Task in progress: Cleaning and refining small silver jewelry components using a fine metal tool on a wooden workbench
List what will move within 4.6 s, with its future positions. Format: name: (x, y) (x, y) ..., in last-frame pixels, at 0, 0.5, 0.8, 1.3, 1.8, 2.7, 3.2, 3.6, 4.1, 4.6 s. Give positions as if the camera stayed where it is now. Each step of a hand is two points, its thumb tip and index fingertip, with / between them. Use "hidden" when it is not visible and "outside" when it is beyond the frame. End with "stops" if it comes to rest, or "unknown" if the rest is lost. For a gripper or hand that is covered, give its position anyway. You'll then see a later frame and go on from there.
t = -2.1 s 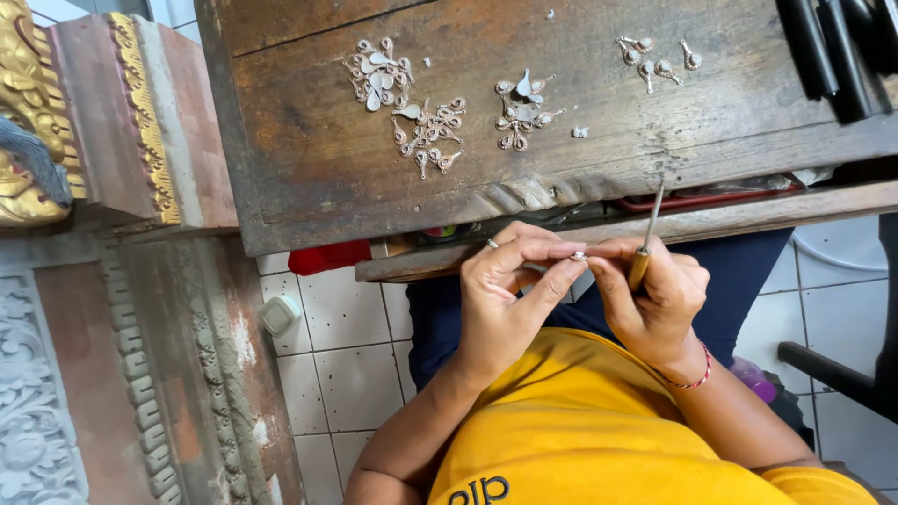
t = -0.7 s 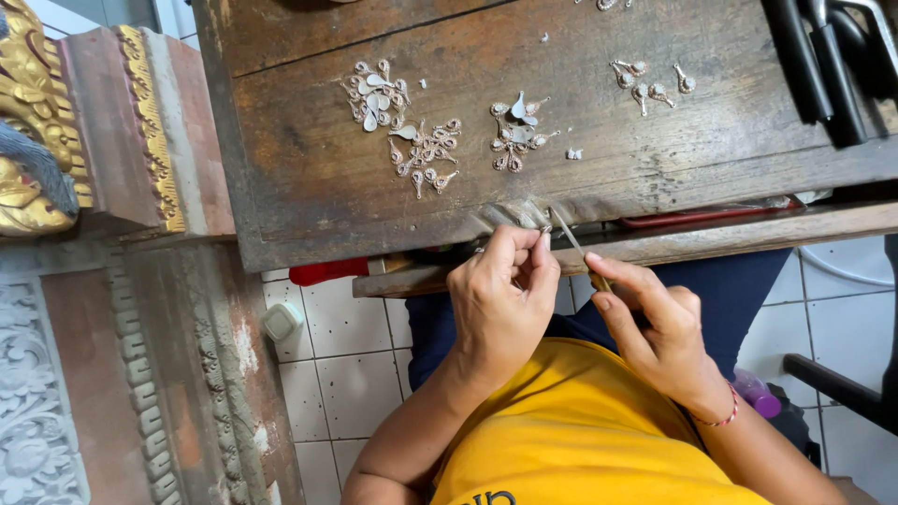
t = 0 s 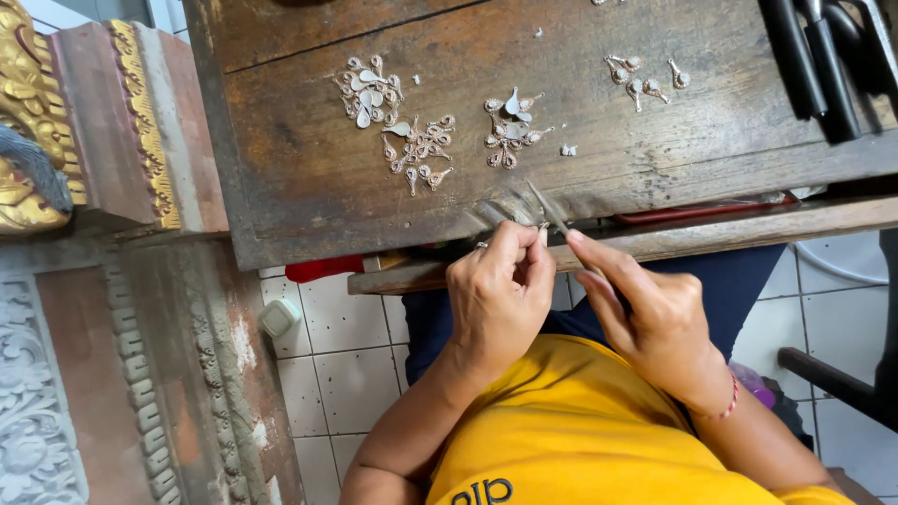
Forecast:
needle file with yellow handle: (578, 247) (648, 190) (814, 146) (815, 143) (800, 131) (737, 70) (690, 239) (665, 259) (627, 251) (591, 253)
small silver teardrop component: (542, 226) (517, 202) (503, 173) stops
small silver teardrop component: (678, 77) (678, 77) (678, 77) (678, 77) (678, 77) (682, 76) (587, 275) (579, 277) (564, 281) (531, 251)
left hand: (539, 238)/(536, 249) (504, 210)/(510, 207) (451, 193)/(469, 163) (469, 198)/(484, 150) (442, 193)/(441, 172) (447, 171)/(423, 161) (579, 287)/(586, 260) (572, 283)/(561, 269) (557, 287)/(555, 279) (524, 255)/(525, 252)
right hand: (585, 280)/(576, 241) (649, 217)/(653, 175) (793, 173)/(737, 230) (804, 172)/(762, 232) (788, 157)/(827, 98) (697, 87)/(702, 94) (613, 269)/(610, 266) (596, 271)/(594, 251) (580, 271)/(575, 273) (582, 275)/(591, 225)

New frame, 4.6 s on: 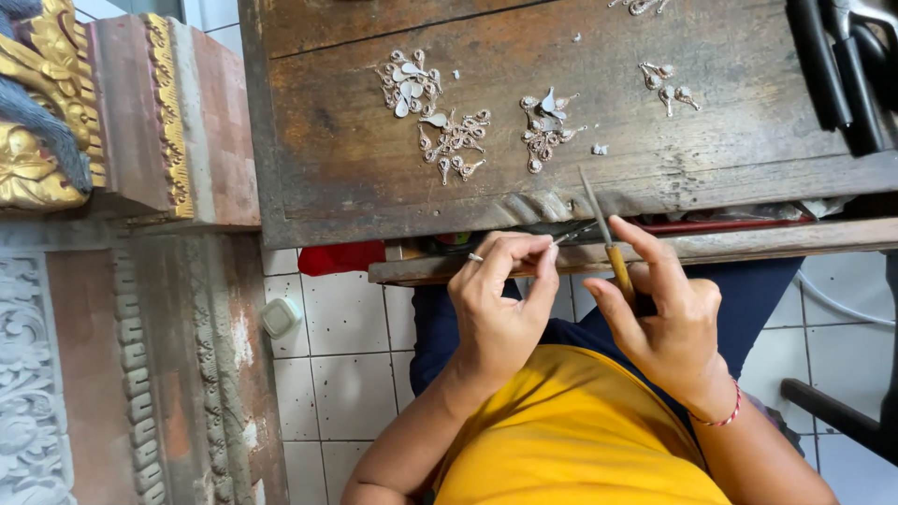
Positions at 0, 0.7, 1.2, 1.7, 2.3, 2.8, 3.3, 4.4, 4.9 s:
needle file with yellow handle: (613, 252) (597, 284) (617, 243) (595, 219) (608, 230) (602, 227) (598, 281) (600, 279) (613, 270)
small silver teardrop component: (560, 240) (553, 221) (553, 223) (550, 224) (553, 229) (564, 255) (552, 225) stops
left hand: (549, 248)/(551, 244) (546, 229)/(548, 237) (547, 231)/(550, 240) (547, 225)/(547, 248) (546, 238)/(552, 241) (558, 259)/(557, 264) (551, 232)/(550, 244) (544, 233)/(544, 254) (547, 234)/(544, 254)
right hand: (602, 274)/(614, 225) (604, 318)/(595, 279) (624, 276)/(619, 240) (605, 253)/(598, 216) (594, 257)/(615, 196) (570, 248)/(572, 244) (604, 303)/(585, 266) (613, 314)/(601, 276) (627, 303)/(619, 267)

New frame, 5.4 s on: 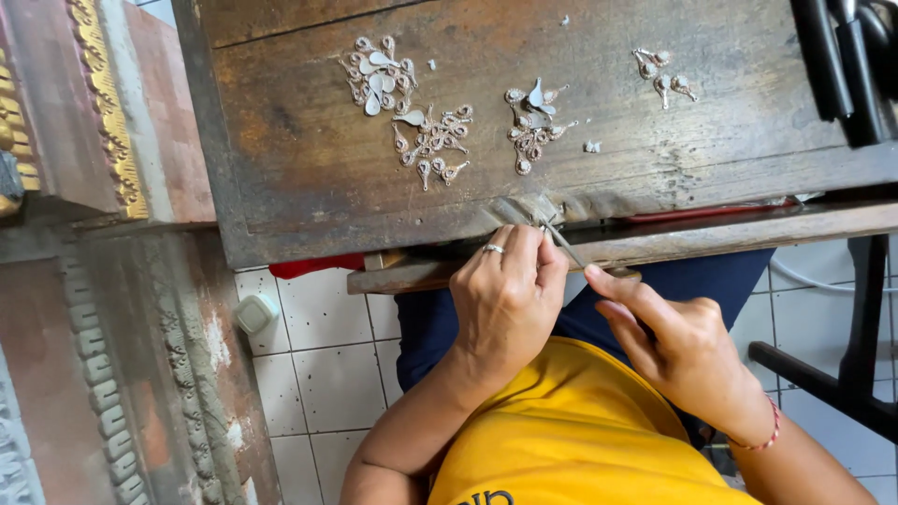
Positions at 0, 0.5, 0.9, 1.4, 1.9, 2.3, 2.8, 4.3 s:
needle file with yellow handle: (593, 278) (595, 275) (638, 229) (626, 243) (604, 250) (596, 278) (598, 274) (608, 235)
small silver teardrop component: (543, 227) (547, 224) (558, 237) (572, 271) (546, 228) (548, 226) (548, 223) (555, 235)
left hand: (537, 236)/(537, 257) (536, 234)/(535, 258) (556, 252)/(546, 272) (574, 281)/(567, 268) (539, 237)/(539, 241) (534, 232)/(541, 256) (536, 234)/(541, 257) (543, 247)/(541, 264)
right hand: (607, 316)/(597, 275) (612, 309)/(594, 274) (617, 260)/(633, 206) (585, 259)/(578, 260) (602, 271)/(608, 222) (605, 297)/(587, 270) (599, 291)/(585, 264) (594, 263)/(606, 206)

